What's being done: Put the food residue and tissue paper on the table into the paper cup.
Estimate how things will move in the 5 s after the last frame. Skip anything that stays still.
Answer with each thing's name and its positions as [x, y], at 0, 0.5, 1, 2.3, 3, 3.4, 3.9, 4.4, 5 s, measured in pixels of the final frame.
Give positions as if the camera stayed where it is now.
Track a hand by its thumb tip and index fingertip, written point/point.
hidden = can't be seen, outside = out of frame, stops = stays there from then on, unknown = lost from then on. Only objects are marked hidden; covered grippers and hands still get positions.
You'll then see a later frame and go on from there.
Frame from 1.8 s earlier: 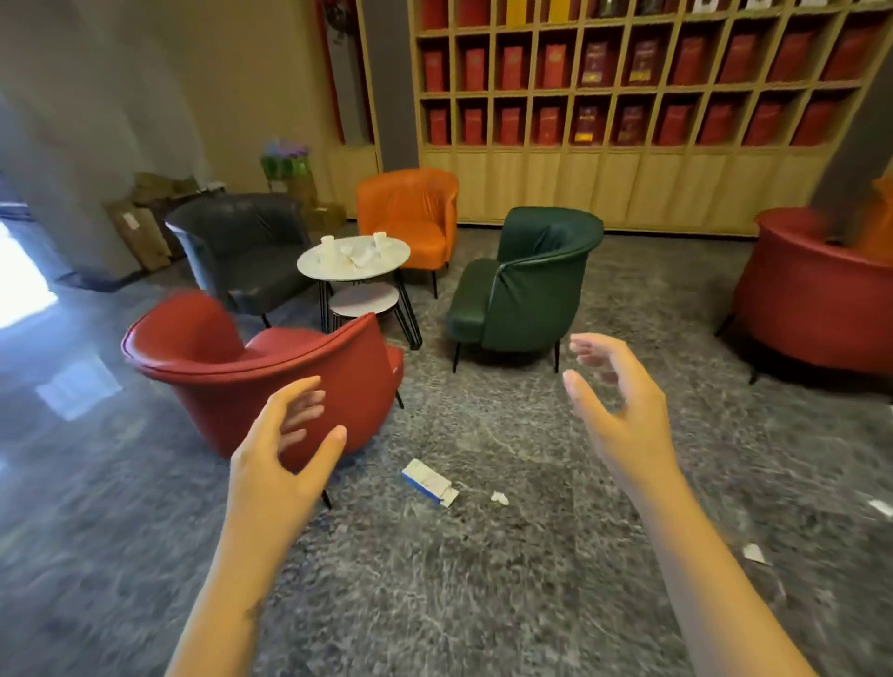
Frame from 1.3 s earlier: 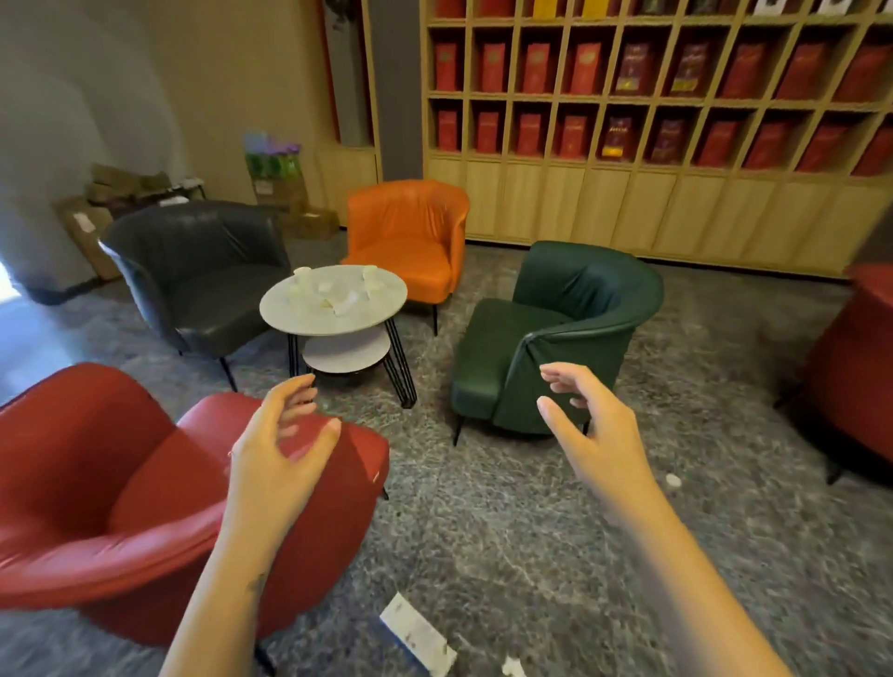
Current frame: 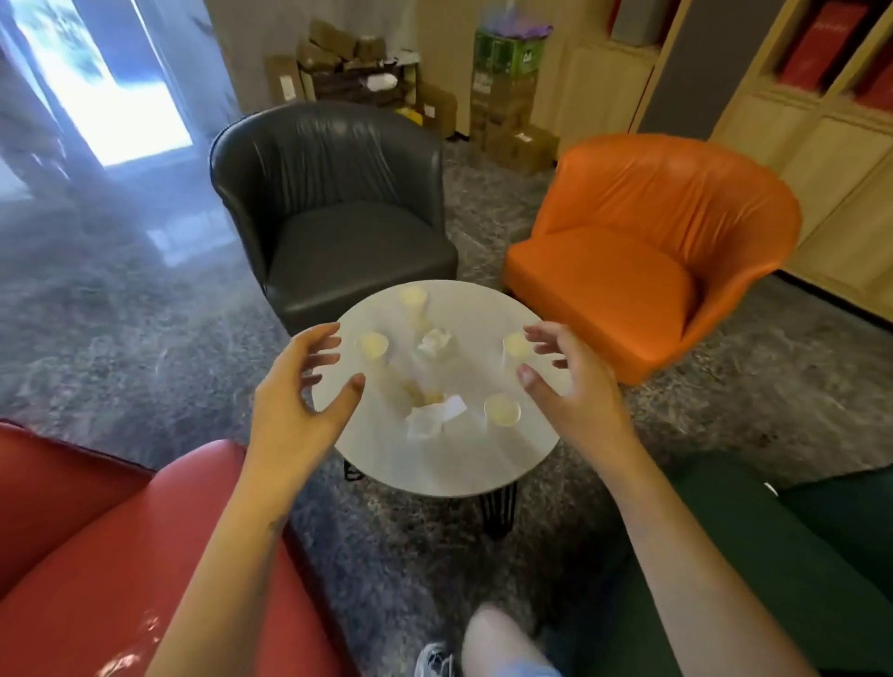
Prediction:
brown food residue: [423, 394] [423, 394] [423, 394] [364, 315] [366, 330] [370, 328] [383, 322] hidden hidden
white tissue sheet: [434, 416] [434, 416] [434, 416] [355, 334] [355, 346] [365, 346] [371, 334] [378, 339] [382, 344]
left hand: [363, 375]/[344, 328] [410, 342]/[396, 316] [415, 386]/[406, 375] [363, 322]/[358, 319] [356, 337]/[351, 328] [358, 349]/[360, 348] [365, 342]/[374, 333] [374, 338]/[382, 348] [393, 352]/[375, 328]
right hand: [514, 360]/[519, 324] [451, 339]/[454, 313] [419, 401]/[425, 373] [365, 331]/[367, 318] [368, 343]/[367, 342] [370, 346]/[373, 337] [381, 351]/[383, 327] [376, 352]/[384, 333] [430, 357]/[432, 351]

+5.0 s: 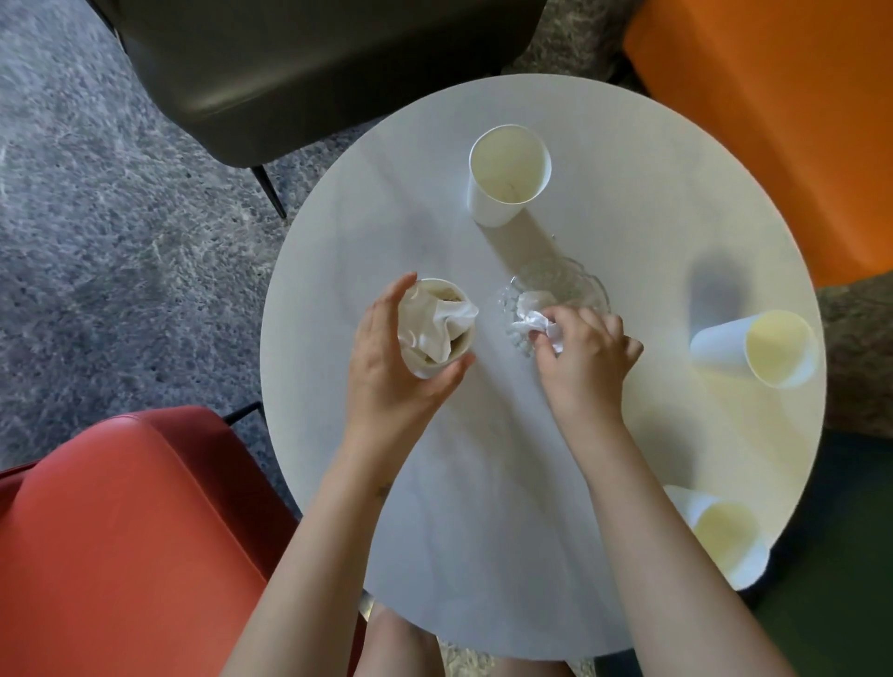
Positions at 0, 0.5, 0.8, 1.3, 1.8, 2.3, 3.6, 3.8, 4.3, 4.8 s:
white paper cup: [434, 328] [451, 344] [459, 346] [419, 280] [469, 167] [600, 265] [822, 382] [797, 385] [734, 445] [794, 489]
white paper cup: [507, 173] [507, 173] [507, 173] [507, 173] [507, 224] hidden hidden hidden hidden hidden
white tissue sheet: [435, 325] [427, 309] [421, 297] [411, 276] [462, 161] [589, 257] [816, 373] [795, 377] [731, 440] [778, 474]
crumpled white tissue: [537, 320] [459, 350] [459, 339] [442, 284] [496, 172] [625, 277] [847, 396] [821, 396] [757, 458] [819, 509]
left hand: [465, 353]/[415, 276] [493, 374]/[430, 308] [463, 367]/[444, 311] [468, 305]/[399, 240] [525, 198]/[447, 115] [649, 314]/[588, 218] [864, 432]/[834, 345] [836, 431]/[812, 355] [774, 491]/[739, 416] [846, 556]/[794, 446]
right hand: [539, 332]/[541, 310] [475, 363]/[453, 339] [455, 375]/[430, 376] [512, 224]/[575, 180] [459, 244]/[510, 181] [550, 311]/[618, 236] [765, 429]/[876, 368] [758, 502]/[834, 419] [664, 557]/[737, 486] [680, 500]/[791, 430]

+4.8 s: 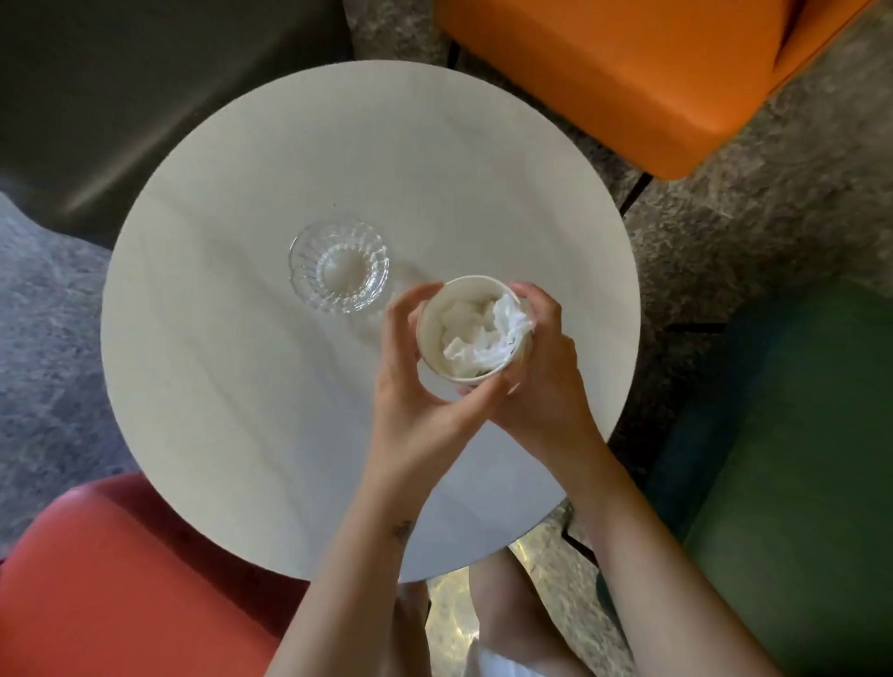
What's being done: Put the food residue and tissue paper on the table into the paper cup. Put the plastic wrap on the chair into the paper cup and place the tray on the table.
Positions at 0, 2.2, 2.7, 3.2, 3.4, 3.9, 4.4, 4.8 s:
white paper cup: [472, 328] hidden hidden outside outside outside outside outside
crumpled white tissue: [490, 336] hidden hidden outside outside hidden hidden hidden
clear plastic wrap: hidden outside outside outside outside outside outside [194, 550]
right hand: [442, 382]/[504, 285] outside outside outside outside outside outside outside/[121, 666]

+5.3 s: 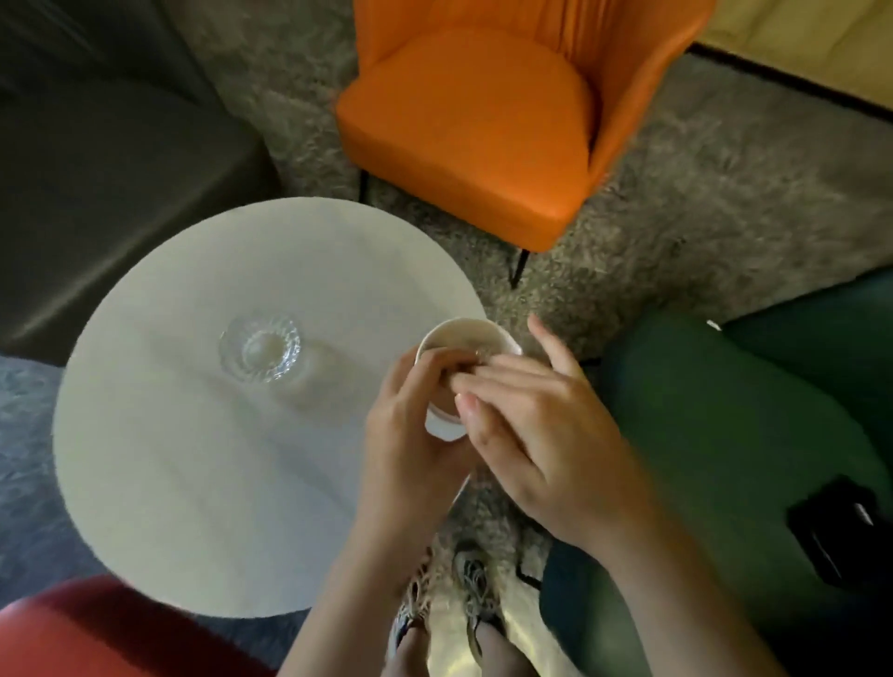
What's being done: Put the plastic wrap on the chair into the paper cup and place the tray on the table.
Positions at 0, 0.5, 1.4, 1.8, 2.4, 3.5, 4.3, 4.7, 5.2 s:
white paper cup: [467, 366] [845, 463] outside [858, 422] outside hidden hidden hidden hidden
clear plastic wrap: [474, 357] [810, 453] outside [825, 429] outside outside hidden hidden hidden
black plastic tray: [841, 530] [841, 530] [841, 530] [861, 534] outside outside hidden hidden hidden
left hand: [489, 401]/[483, 363] [852, 505]/[872, 476] outside [854, 444]/[872, 415] outside unknown
right hand: [453, 384]/[428, 399] [837, 475]/[741, 477] outside [812, 514]/[880, 561] outside outside unknown

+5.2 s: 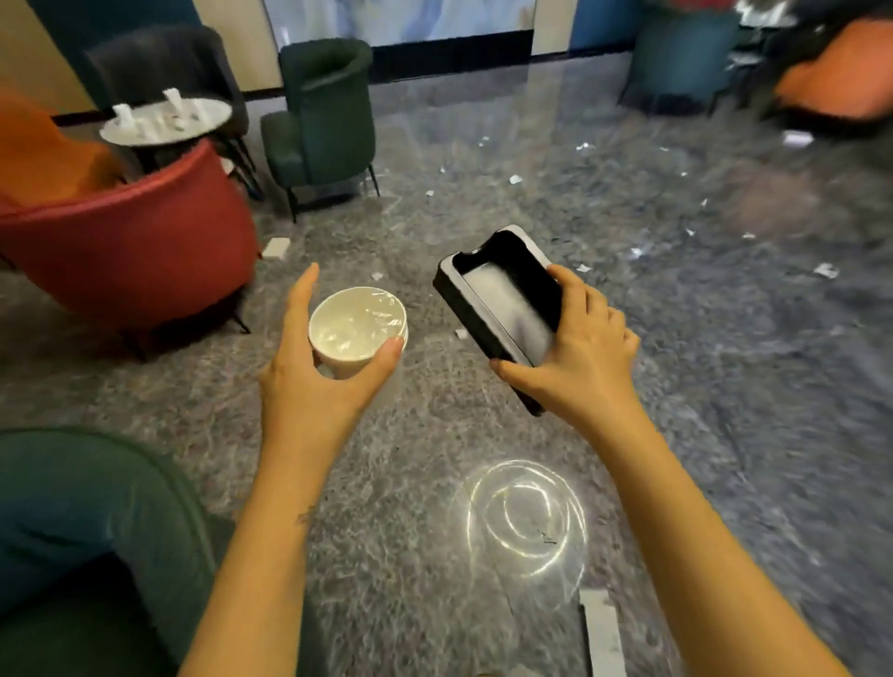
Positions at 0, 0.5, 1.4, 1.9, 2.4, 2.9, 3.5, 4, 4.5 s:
white paper cup: [357, 327] [513, 189] [353, 46] [257, 31] [222, 20] [178, 20] [163, 33] [189, 94] [189, 96]
white paper cup: hidden hidden [355, 56] [260, 41] [224, 28] hidden hidden hidden hidden
white paper cup: hidden hidden [356, 60] [263, 44] [226, 31] hidden hidden hidden hidden
white paper cup: [297, 428] [506, 229] [360, 67] [270, 52] [232, 36] hidden hidden hidden hidden
clear plastic wrap: [363, 324] [516, 191] [356, 48] [258, 33] [222, 21] [177, 23] [164, 36] [190, 97] [190, 99]
black plastic tray: [504, 310] [613, 228] [414, 51] [331, 36] [293, 26] [225, 25] [205, 35] [205, 93] [212, 104]
left hand: [395, 344]/[317, 261] [534, 210]/[507, 145] [368, 54]/[343, 39] [270, 37]/[248, 31] [233, 28]/[214, 19] [189, 28]/[168, 20] [177, 42]/[155, 33] [201, 97]/[182, 96] [199, 94]/[178, 103]
right hand: [490, 362]/[548, 264] [584, 260]/[661, 200] [410, 69]/[426, 27] [331, 50]/[335, 14] [293, 37]/[297, 10] [229, 34]/[227, 13] [208, 44]/[209, 26] [207, 101]/[207, 86] [204, 95]/[204, 85]

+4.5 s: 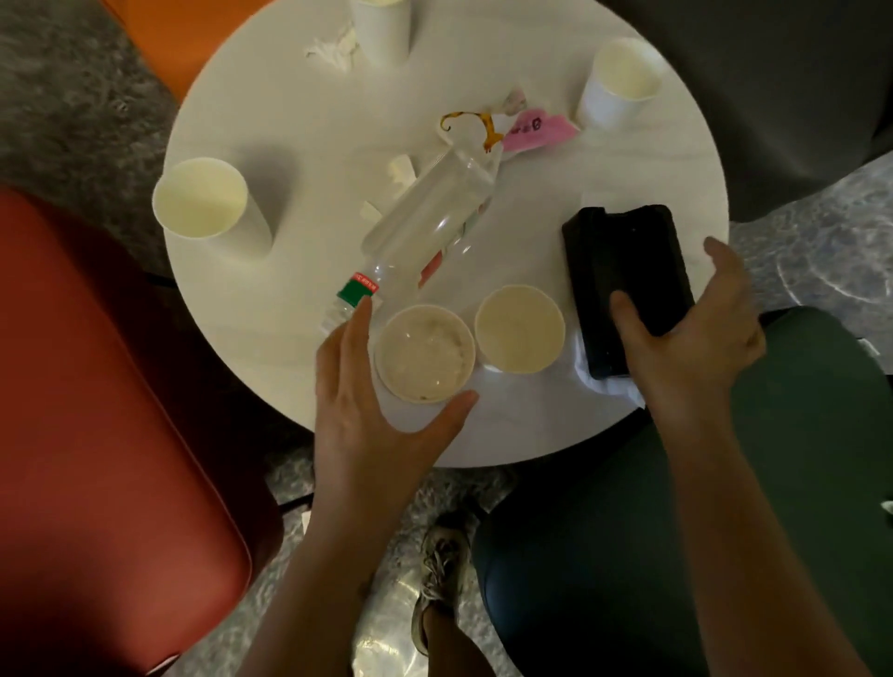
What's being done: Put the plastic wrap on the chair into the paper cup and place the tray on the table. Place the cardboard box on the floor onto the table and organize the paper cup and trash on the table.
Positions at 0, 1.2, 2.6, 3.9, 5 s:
white cardboard box: [341, 525] [341, 525] [344, 534] outside [748, 166]
left hand: [486, 395]/[375, 297] outside [336, 552]/[313, 514] unknown
right hand: [618, 285]/[712, 236] outside/[311, 654] [362, 561]/[356, 514] unknown

